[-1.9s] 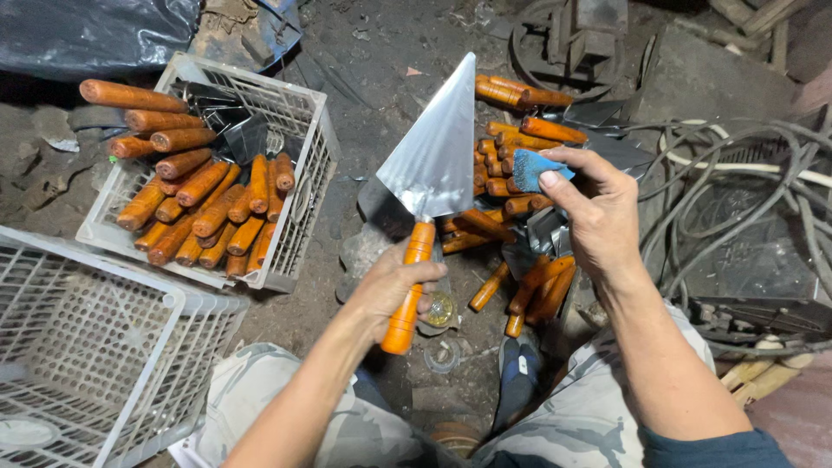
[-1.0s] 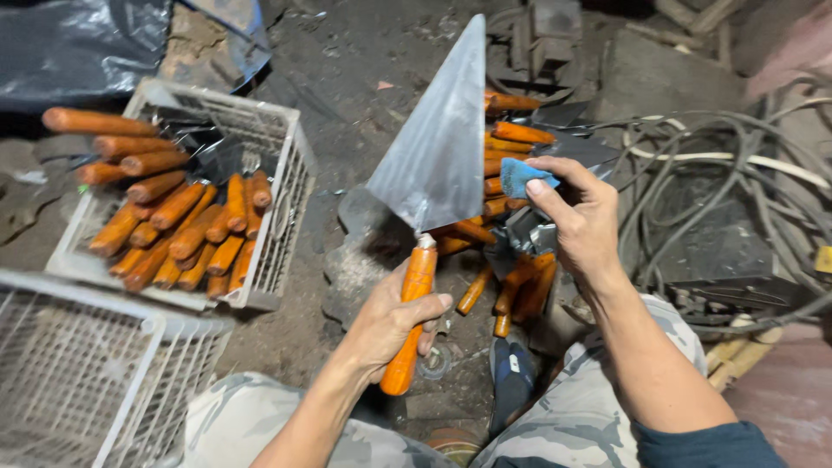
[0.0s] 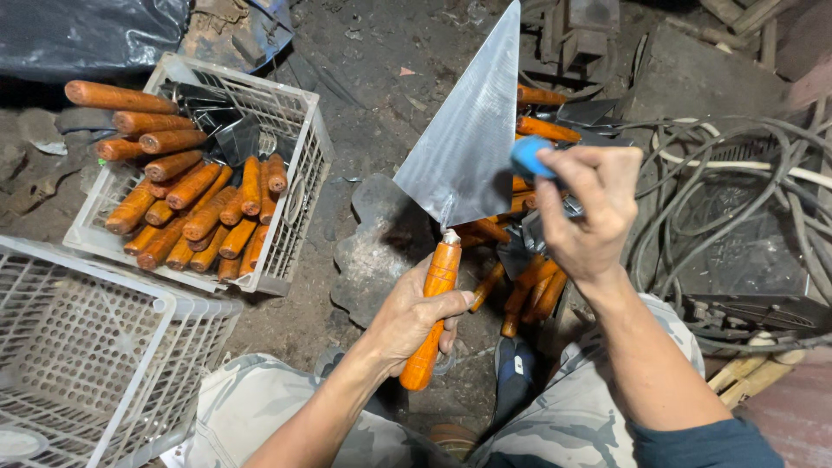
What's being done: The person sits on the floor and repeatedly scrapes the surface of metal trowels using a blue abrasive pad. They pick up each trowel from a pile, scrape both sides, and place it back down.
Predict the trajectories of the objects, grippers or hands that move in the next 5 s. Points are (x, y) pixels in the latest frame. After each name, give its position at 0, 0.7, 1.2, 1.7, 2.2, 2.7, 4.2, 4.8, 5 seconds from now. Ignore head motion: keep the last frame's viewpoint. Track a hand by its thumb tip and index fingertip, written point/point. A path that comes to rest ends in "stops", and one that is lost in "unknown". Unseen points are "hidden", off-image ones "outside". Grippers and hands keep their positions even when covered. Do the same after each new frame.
blue abrasive pad: (532, 157) (475, 214) (508, 165) (512, 186) (494, 187) (554, 106) (462, 170) (602, 91) (478, 175)
metal trowel with orange handle: (458, 195) (464, 195) (471, 220) (435, 207) (447, 214) (472, 230) (471, 234) (471, 235) (466, 223)
left hand: (471, 298)/(465, 275) (477, 302)/(473, 271) (473, 319)/(472, 279) (445, 302)/(437, 287) (458, 313)/(454, 286) (462, 336)/(469, 294) (469, 322)/(468, 300) (467, 326)/(472, 300) (462, 311)/(464, 285)
right hand: (543, 177)/(547, 157) (494, 233)/(466, 211) (529, 186)/(517, 162) (508, 196)/(513, 168) (502, 204)/(505, 179) (567, 116)/(577, 92) (475, 183)/(466, 164) (599, 101)/(612, 80) (495, 192)/(493, 171)

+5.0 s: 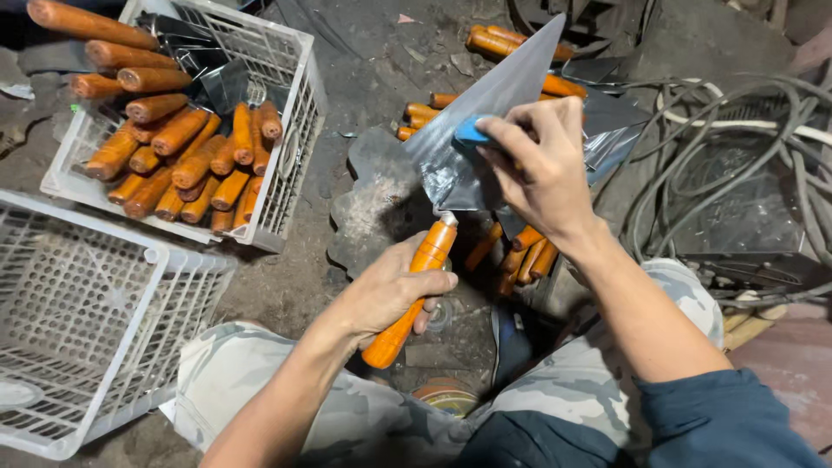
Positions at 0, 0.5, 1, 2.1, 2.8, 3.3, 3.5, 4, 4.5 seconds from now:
blue abrasive pad: (473, 133) (596, 99) (446, 181) (476, 128) (544, 75) (471, 166) (451, 181) (446, 189) (466, 173)
metal trowel with orange handle: (459, 186) (434, 171) (442, 158) (451, 188) (423, 191) (414, 167) (421, 167) (422, 163) (432, 186)
left hand: (454, 278)/(456, 252) (397, 245)/(389, 219) (395, 228)/(374, 208) (400, 238)/(384, 217) (388, 244)/(363, 221) (382, 229)/(355, 206) (390, 228)/(363, 204) (430, 248)/(397, 214) (441, 260)/(412, 221)
right hand: (490, 152)/(490, 129) (588, 115)/(607, 95) (455, 201)/(460, 176) (468, 131)/(483, 110) (544, 92)/(555, 63) (475, 182)/(481, 160) (452, 193)/(460, 171) (463, 210)/(444, 187) (477, 190)/(454, 171)

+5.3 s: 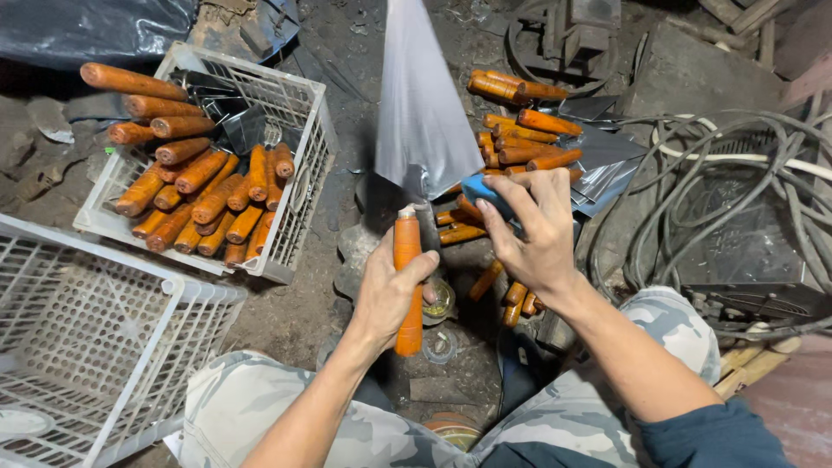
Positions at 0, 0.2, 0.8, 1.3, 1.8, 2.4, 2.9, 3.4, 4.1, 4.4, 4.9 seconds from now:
blue abrasive pad: (481, 191) (453, 201) (449, 208) (458, 205) (451, 201) (515, 179) (527, 180) (684, 124) (755, 168) (733, 171) (668, 130)
metal trowel with orange handle: (415, 172) (432, 169) (436, 175) (384, 187) (410, 210) (135, 100) (180, 141) (226, 166) stops
metal trowel with orange handle: (550, 92) (550, 92) (550, 92) (550, 92) (550, 92) (550, 92) (550, 92) (550, 92) (550, 99) (560, 106) (538, 73)
left hand: (434, 256)/(431, 234) (442, 254)/(439, 250) (441, 252)/(441, 255) (413, 236)/(419, 251) (415, 227)/(434, 250) (155, 130)/(157, 131) (217, 142)/(209, 140) (420, 118)/(422, 113) (537, 102)/(534, 94) (548, 110)/(545, 115) (464, 134)/(442, 106)
right hand: (484, 203)/(490, 179) (460, 218)/(461, 192) (459, 226)/(455, 202) (462, 221)/(461, 199) (462, 218)/(449, 197) (517, 189)/(524, 174) (521, 186)/(532, 169) (669, 130)/(694, 116) (749, 182)/(772, 161) (729, 173)/(745, 167) (661, 138)/(678, 125)

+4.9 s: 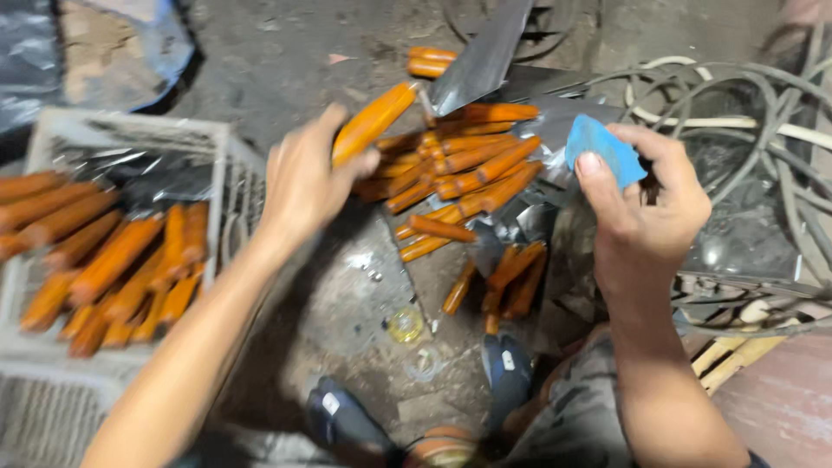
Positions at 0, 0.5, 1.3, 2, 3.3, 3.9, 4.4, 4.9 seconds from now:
blue abrasive pad: (602, 148) (429, 229) (463, 216) (397, 264) (397, 301) (385, 296) (369, 287) (388, 224)
metal trowel with orange handle: (426, 96) (285, 299) (271, 210) (304, 334) (297, 339) (347, 353) (341, 355) (363, 367)
left hand: (376, 160)/(344, 129) (370, 361)/(351, 288) (316, 255)/(293, 246) (389, 367)/(381, 347) (378, 377)/(375, 355) (404, 397)/(397, 370) (407, 402)/(395, 383) (410, 415)/(411, 371)
right hand: (593, 162)/(615, 138) (435, 238)/(437, 221) (462, 229)/(468, 216) (431, 278)/(394, 271) (441, 308)/(396, 300) (422, 298)/(380, 295) (401, 292)/(365, 284) (416, 237)/(402, 221)

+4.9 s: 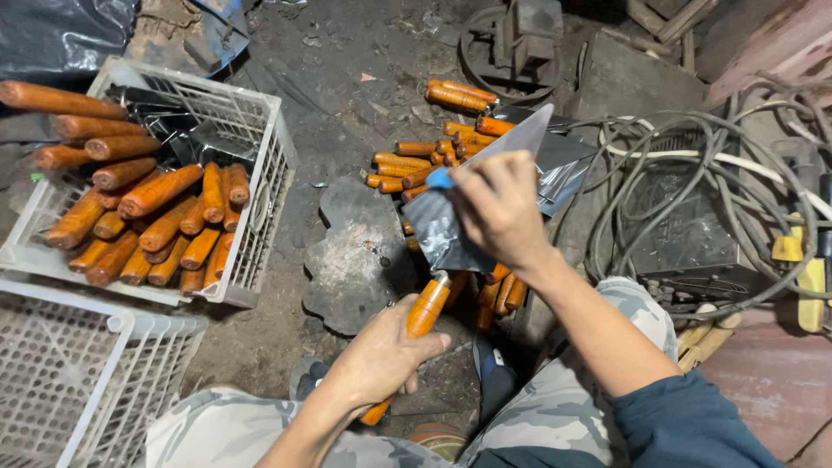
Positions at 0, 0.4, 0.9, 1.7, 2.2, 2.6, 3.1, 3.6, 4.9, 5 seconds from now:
blue abrasive pad: (441, 179) (561, 105) (441, 253) (436, 222) (420, 240) (432, 216) (442, 215) (471, 181) (433, 199) (471, 162)
metal trowel with orange handle: (451, 247) (451, 244) (398, 210) (361, 202) (390, 198) (382, 209) (402, 212) (411, 221) (443, 242) (451, 242)
left hand: (449, 341)/(443, 315) (450, 341)/(446, 316) (415, 295)/(408, 293) (387, 271)/(357, 245) (408, 274)/(391, 247) (410, 268)/(402, 261) (425, 286)/(418, 276) (418, 292)/(396, 253) (425, 311)/(413, 272) (428, 317)/(418, 278)
right hand: (459, 196)/(456, 174) (563, 116)/(573, 96) (469, 265)/(439, 250) (452, 243)/(441, 219) (435, 253)/(414, 234) (451, 229)/(436, 216) (459, 225)/(443, 208) (479, 200)/(481, 175) (447, 215)/(453, 192) (480, 176)/(490, 158)

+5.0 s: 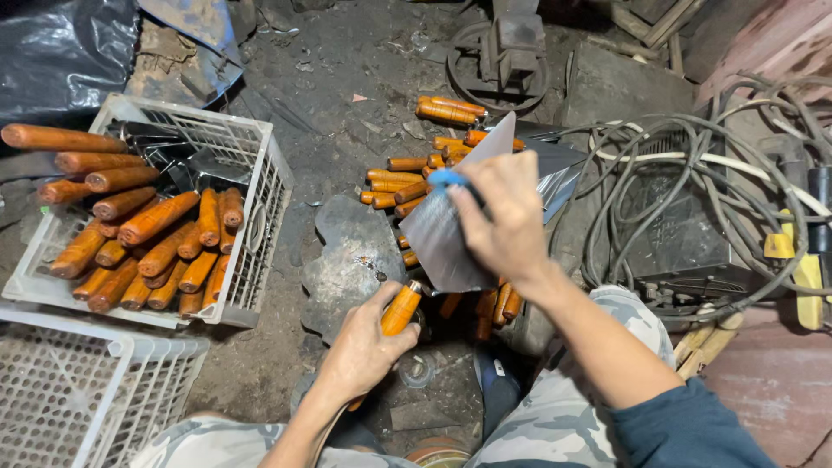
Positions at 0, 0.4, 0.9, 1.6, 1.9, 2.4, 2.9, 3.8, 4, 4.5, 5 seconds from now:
blue abrasive pad: (446, 179) (516, 117) (418, 280) (535, 120) (466, 199) (535, 146) (529, 155) (620, 130) (627, 126) (623, 126) (583, 125)
metal trowel with orange handle: (435, 256) (429, 252) (373, 233) (423, 258) (392, 252) (275, 214) (180, 182) hidden hidden hidden hidden
metal trowel with orange handle: (494, 147) (494, 147) (494, 147) (494, 147) (494, 147) (494, 147) (494, 147) (503, 148) (508, 146) (442, 104) (330, 214)
left hand: (416, 331)/(405, 294) (415, 336)/(404, 295) (384, 304)/(369, 276) (419, 340)/(417, 320) (406, 328)/(404, 319) (261, 278)/(256, 241) (166, 167)/(186, 170) (488, 153)/(490, 150) (497, 152)/(495, 145) (408, 154)/(395, 146) (347, 246)/(345, 259)
right hand: (456, 192)/(463, 175) (519, 129)/(524, 107) (456, 283)/(430, 264) (522, 124)/(533, 102) (472, 207)/(473, 185) (529, 155)/(533, 142) (520, 163)/(526, 146) (627, 133)/(623, 122) (638, 127)/(632, 119) (627, 130)/(627, 122) (581, 143)/(590, 125)

